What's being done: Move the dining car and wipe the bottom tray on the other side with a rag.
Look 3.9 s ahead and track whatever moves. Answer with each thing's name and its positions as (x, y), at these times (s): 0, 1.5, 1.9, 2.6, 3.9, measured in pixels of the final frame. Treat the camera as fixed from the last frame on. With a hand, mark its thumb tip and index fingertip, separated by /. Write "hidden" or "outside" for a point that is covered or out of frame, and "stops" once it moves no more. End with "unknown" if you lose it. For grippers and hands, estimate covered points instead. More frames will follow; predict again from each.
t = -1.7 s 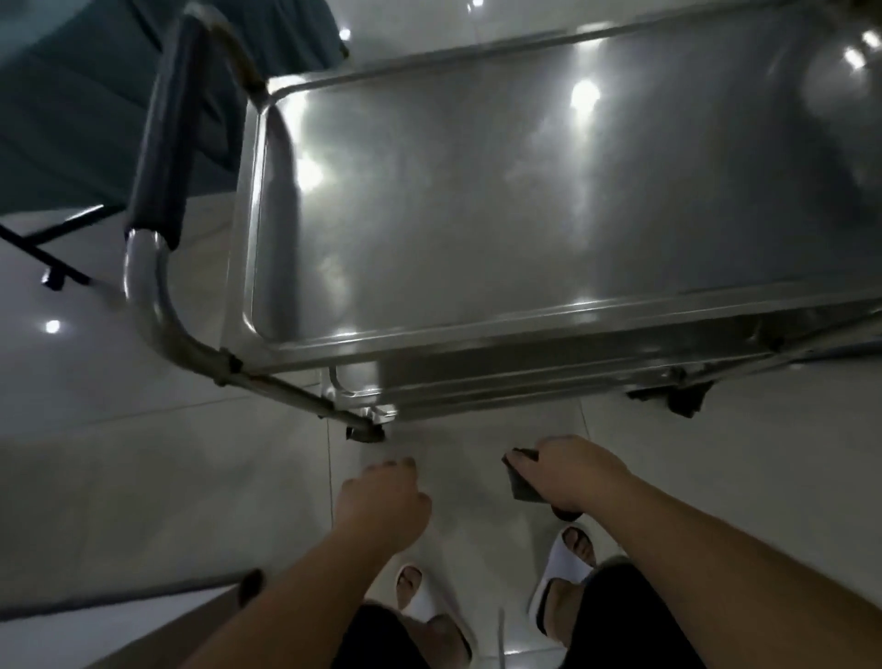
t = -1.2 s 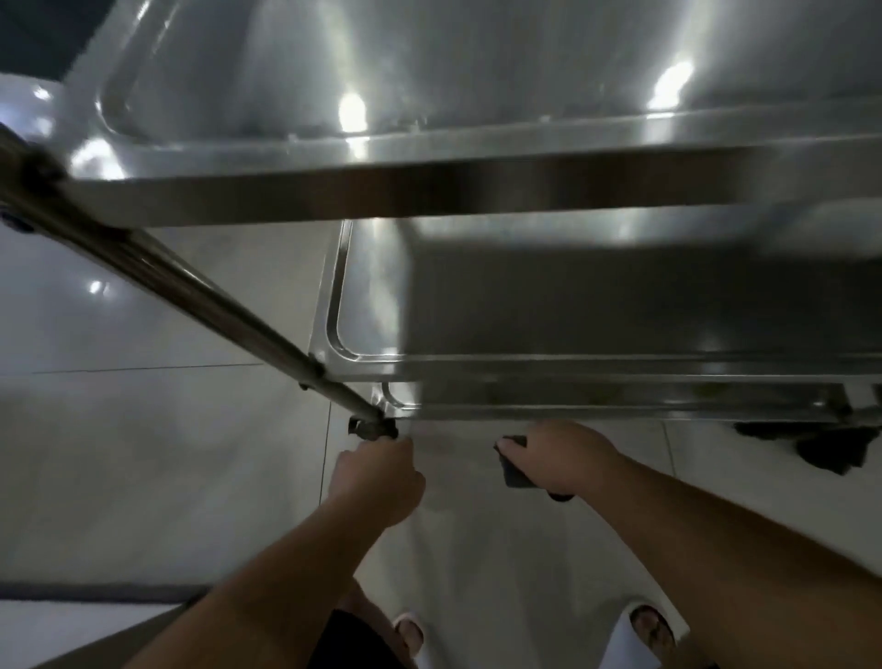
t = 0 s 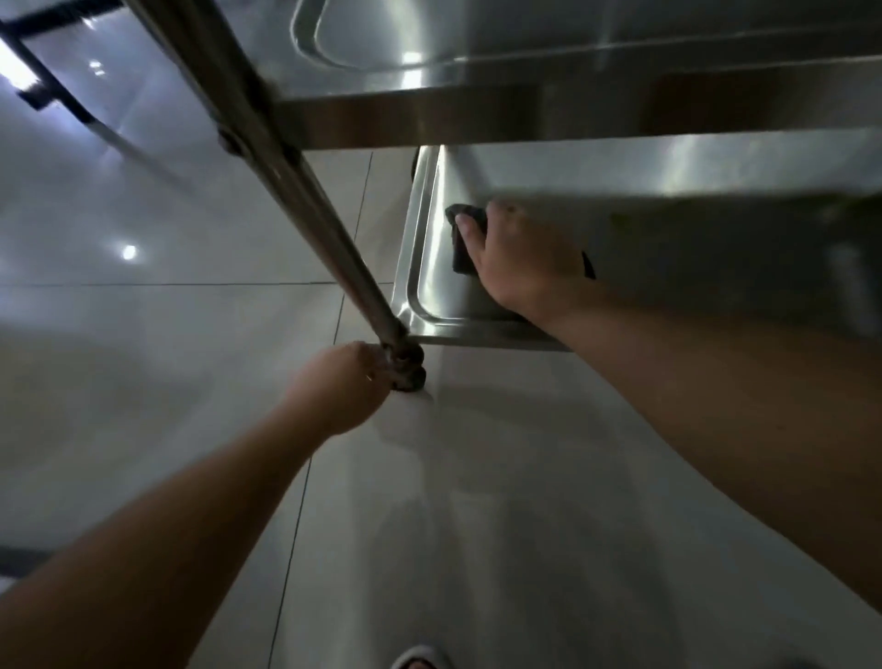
dark gray rag: (469, 237) (712, 215) (472, 222) (454, 205) (794, 283)
left hand: (387, 366)/(379, 362) (376, 272)/(371, 288) (377, 277)/(375, 291) (376, 286)/(370, 296) (420, 320)/(389, 349)
right hand: (463, 211)/(496, 223) (664, 217)/(681, 209) (432, 242)/(431, 216) (414, 225)/(410, 200) (753, 316)/(729, 293)

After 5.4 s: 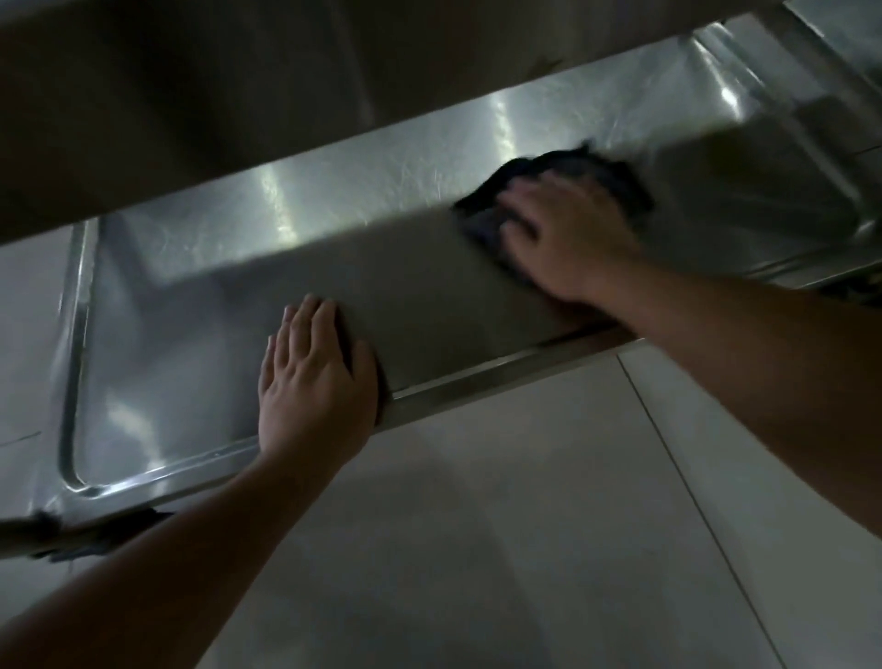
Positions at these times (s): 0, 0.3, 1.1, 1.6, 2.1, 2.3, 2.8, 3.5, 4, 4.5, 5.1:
dark gray rag: (554, 196) (583, 161) (308, 260) (554, 168) (465, 302) (630, 247) (573, 270) (530, 198) (644, 153) (755, 108) (698, 196)
left hand: (357, 336)/(325, 298) (364, 340)/(331, 304) (361, 371)/(347, 363) (251, 395)/(212, 352) (243, 391)/(212, 351) (252, 382)/(225, 349) (494, 293)/(464, 253) (503, 314)/(465, 262) (511, 319)/(469, 265) (502, 315)/(467, 263) (501, 311)/(467, 261)
right hand: (510, 222)/(508, 194) (520, 163)/(534, 149) (283, 299)/(264, 295) (501, 180)/(505, 162) (453, 353)/(436, 322) (604, 285)/(587, 255) (550, 327)/(529, 298) (507, 233)/(490, 207) unknown

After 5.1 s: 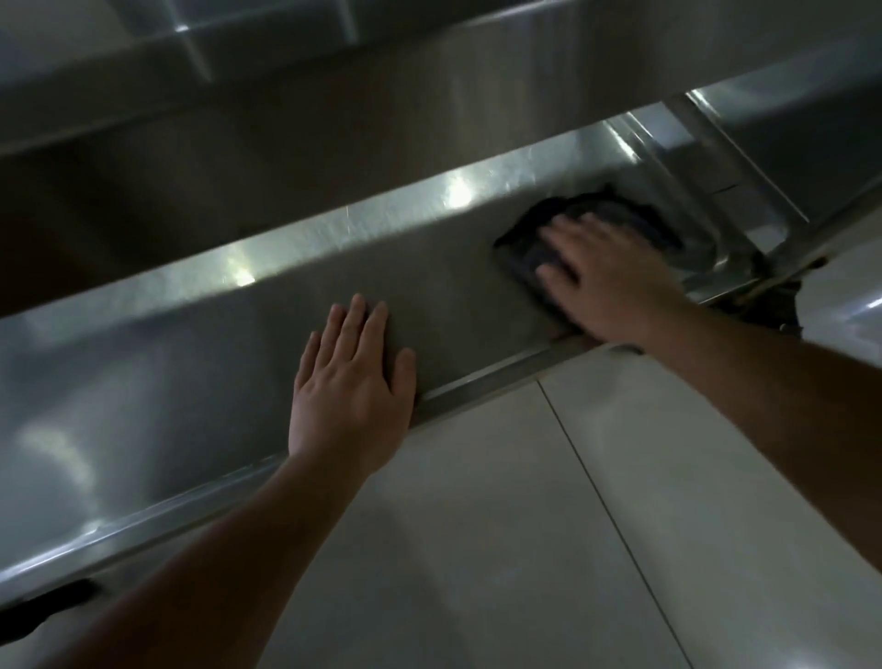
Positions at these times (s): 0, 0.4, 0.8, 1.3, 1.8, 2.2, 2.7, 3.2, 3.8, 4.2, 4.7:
dark gray rag: (582, 232) (547, 310) (483, 339) (324, 377) (463, 515) hidden hidden hidden hidden hidden hidden
left hand: (404, 344)/(375, 296) (406, 342)/(376, 299) (391, 349)/(371, 302) (241, 372)/(233, 337) (189, 607)/(213, 528) unknown
right hand: (547, 262)/(552, 226) (489, 355)/(518, 324) (431, 394)/(459, 379) (246, 479)/(289, 459) (321, 651)/(403, 655) unknown

